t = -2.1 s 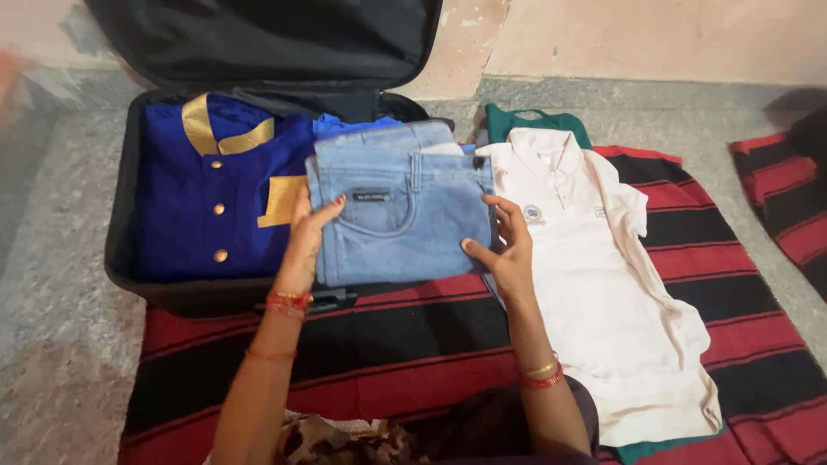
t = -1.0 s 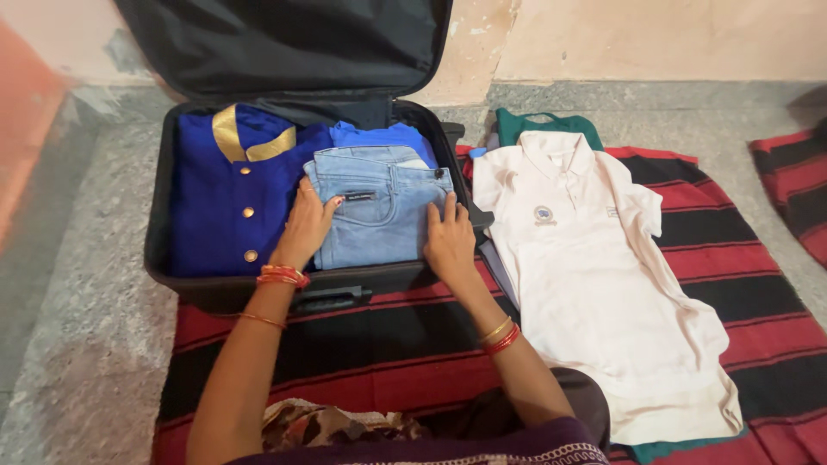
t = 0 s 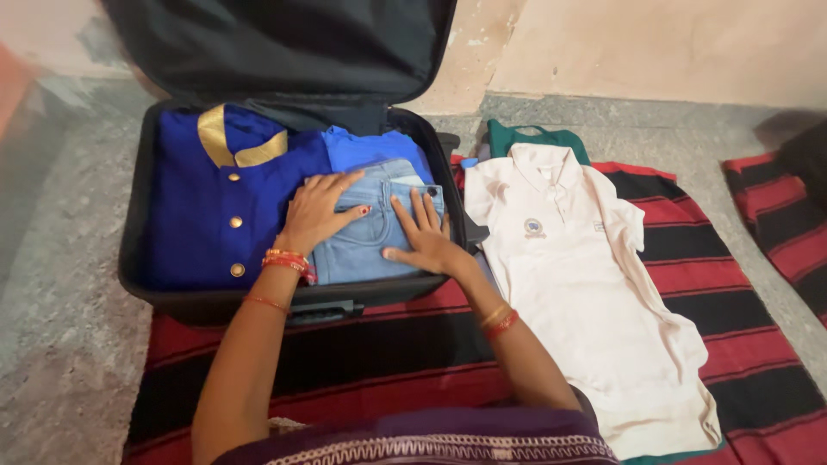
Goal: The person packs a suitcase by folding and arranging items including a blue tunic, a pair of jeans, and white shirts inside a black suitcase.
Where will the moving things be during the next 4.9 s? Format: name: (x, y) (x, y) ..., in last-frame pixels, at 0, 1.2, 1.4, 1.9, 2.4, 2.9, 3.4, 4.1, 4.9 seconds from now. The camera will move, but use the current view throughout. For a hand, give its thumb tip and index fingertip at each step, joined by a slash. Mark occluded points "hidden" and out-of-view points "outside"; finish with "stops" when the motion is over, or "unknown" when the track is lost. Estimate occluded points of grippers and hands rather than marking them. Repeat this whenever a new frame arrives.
left hand: (365, 210)/(360, 172) (364, 211)/(355, 174) (363, 212)/(354, 175) (363, 211)/(353, 173) (361, 210)/(354, 172) (359, 209)/(351, 173) (353, 198)/(352, 172) (419, 269)/(412, 246) (542, 341)/(540, 346)
right hand: (385, 256)/(395, 201) (372, 194)/(369, 177) (371, 203)/(373, 177) (433, 289)/(454, 252) (423, 295)/(462, 255) (425, 292)/(465, 253) (459, 313)/(466, 277) (525, 336)/(528, 327) (547, 297)/(551, 293)

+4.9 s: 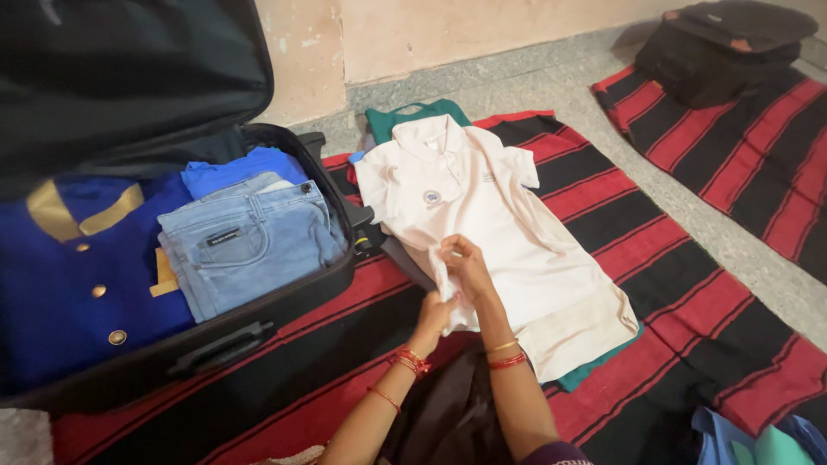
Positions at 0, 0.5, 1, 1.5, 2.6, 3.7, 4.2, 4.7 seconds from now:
white polo shirt with chest logo: (481, 226) (469, 217) (471, 223) (475, 275) (462, 274) (460, 283) stops
left hand: (458, 296)/(459, 301) (405, 230)/(406, 224) (405, 284)/(404, 267) (409, 400)/(397, 411) (412, 294)/(384, 273) (431, 270)/(431, 266) (438, 236)/(437, 223) (444, 234)/(437, 231)
right hand: (441, 254)/(444, 249) (455, 242)/(446, 261) (551, 240)/(579, 241) (598, 338)/(630, 298) (433, 251)/(437, 225) (442, 245)/(453, 236) (448, 240)/(455, 234) (457, 237)/(460, 238)

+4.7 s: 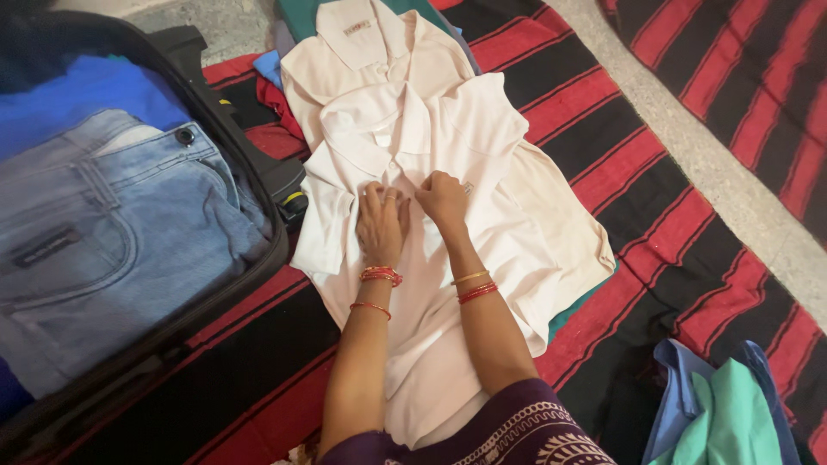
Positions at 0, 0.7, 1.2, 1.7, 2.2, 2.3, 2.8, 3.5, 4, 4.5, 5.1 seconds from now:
left hand: (406, 199)/(397, 194) (393, 200)/(388, 196) (390, 197)/(385, 195) (381, 197)/(381, 194) (383, 199)/(377, 187) (382, 199)/(376, 187) (379, 201)/(370, 190) (381, 202)/(376, 195) (383, 199)/(372, 194) stops
right hand: (421, 191)/(425, 192) (403, 194)/(406, 195) (402, 192)/(405, 193) (401, 199)/(400, 193) (399, 201)/(399, 192) (402, 198)/(398, 192) (390, 204)/(394, 201) (391, 205)/(398, 196) (389, 206)/(394, 197) (393, 210)/(394, 204) (395, 199)/(395, 189)

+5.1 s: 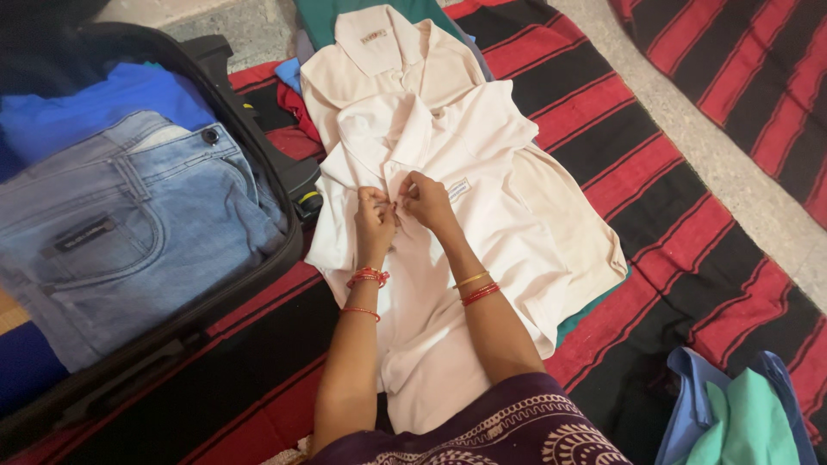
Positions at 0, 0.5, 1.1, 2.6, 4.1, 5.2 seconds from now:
left hand: (392, 205)/(380, 195) (396, 210)/(389, 192) (419, 220)/(422, 204) (391, 195)/(384, 192) (382, 190)/(380, 193) (373, 192)/(375, 197)
right hand: (406, 202)/(406, 192) (405, 194)/(405, 181) (407, 191)/(405, 181) (416, 177)/(420, 177) (394, 197)/(395, 191) (380, 197)/(390, 197)

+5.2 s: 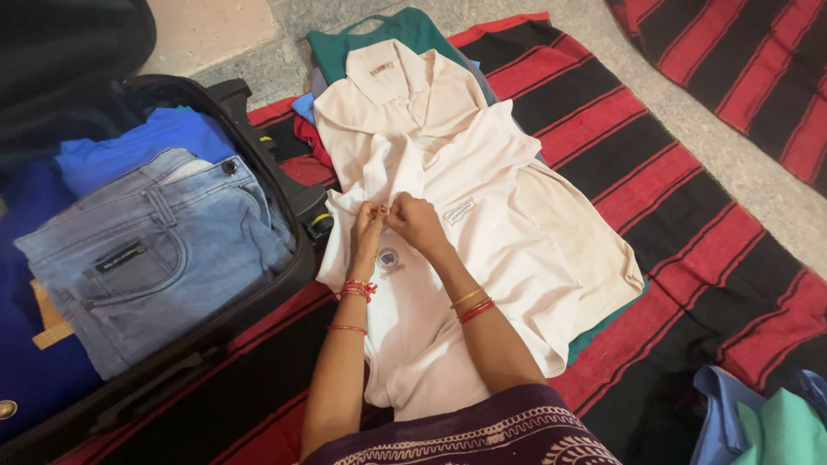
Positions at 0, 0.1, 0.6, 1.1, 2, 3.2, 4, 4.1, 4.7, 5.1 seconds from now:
white polo shirt with chest logo: (426, 274) (426, 274) (426, 276) (426, 275) (424, 273) (443, 285) (438, 293) (439, 291) (448, 298) (450, 296)
left hand: (383, 208)/(385, 213) (386, 209)/(388, 214) (384, 210)/(390, 220) (380, 212)/(384, 213) (388, 230)/(382, 200) (382, 286)/(384, 272) (379, 288)/(374, 272) (379, 290)/(377, 275) (397, 307)/(408, 299) (394, 303)/(407, 290)
right hand: (389, 212)/(398, 212) (388, 211)/(399, 212) (385, 211)/(398, 210) (394, 214)/(395, 214) (392, 207)/(392, 182) (423, 205)/(427, 184) (421, 205)/(414, 189) (432, 199)/(422, 187) (452, 190)/(457, 178) (463, 205)/(450, 184)

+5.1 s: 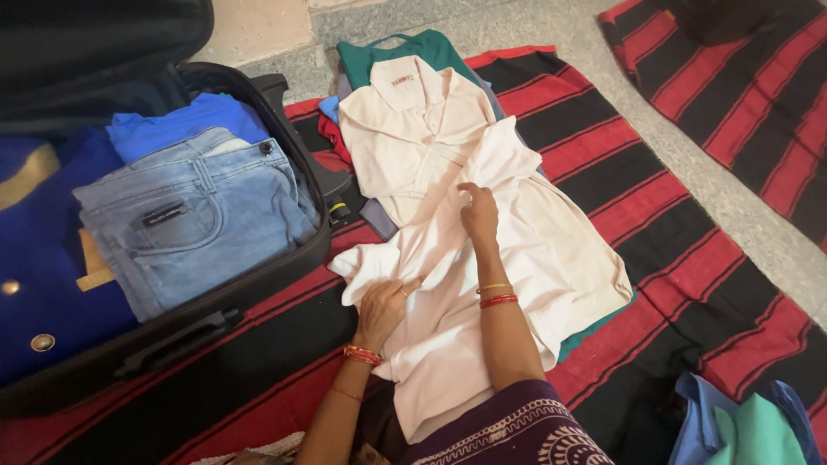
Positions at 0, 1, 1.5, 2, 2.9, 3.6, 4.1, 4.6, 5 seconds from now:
white polo shirt with chest logo: (457, 289) (459, 286) (457, 286) (457, 287) (447, 307) (368, 15) (97, 191) (85, 248) (110, 304)
left hand: (406, 291)/(420, 279) (397, 286)/(396, 270) (395, 286)/(395, 272) (395, 287)/(395, 274) (333, 296)/(346, 272) unknown
right hand: (473, 207)/(463, 186) (482, 196)/(483, 200) (480, 197)/(484, 208) (481, 194)/(485, 206) (569, 184)/(566, 175) outside (366, 231)/(361, 202) (333, 279)/(328, 261) (340, 325)/(344, 336)

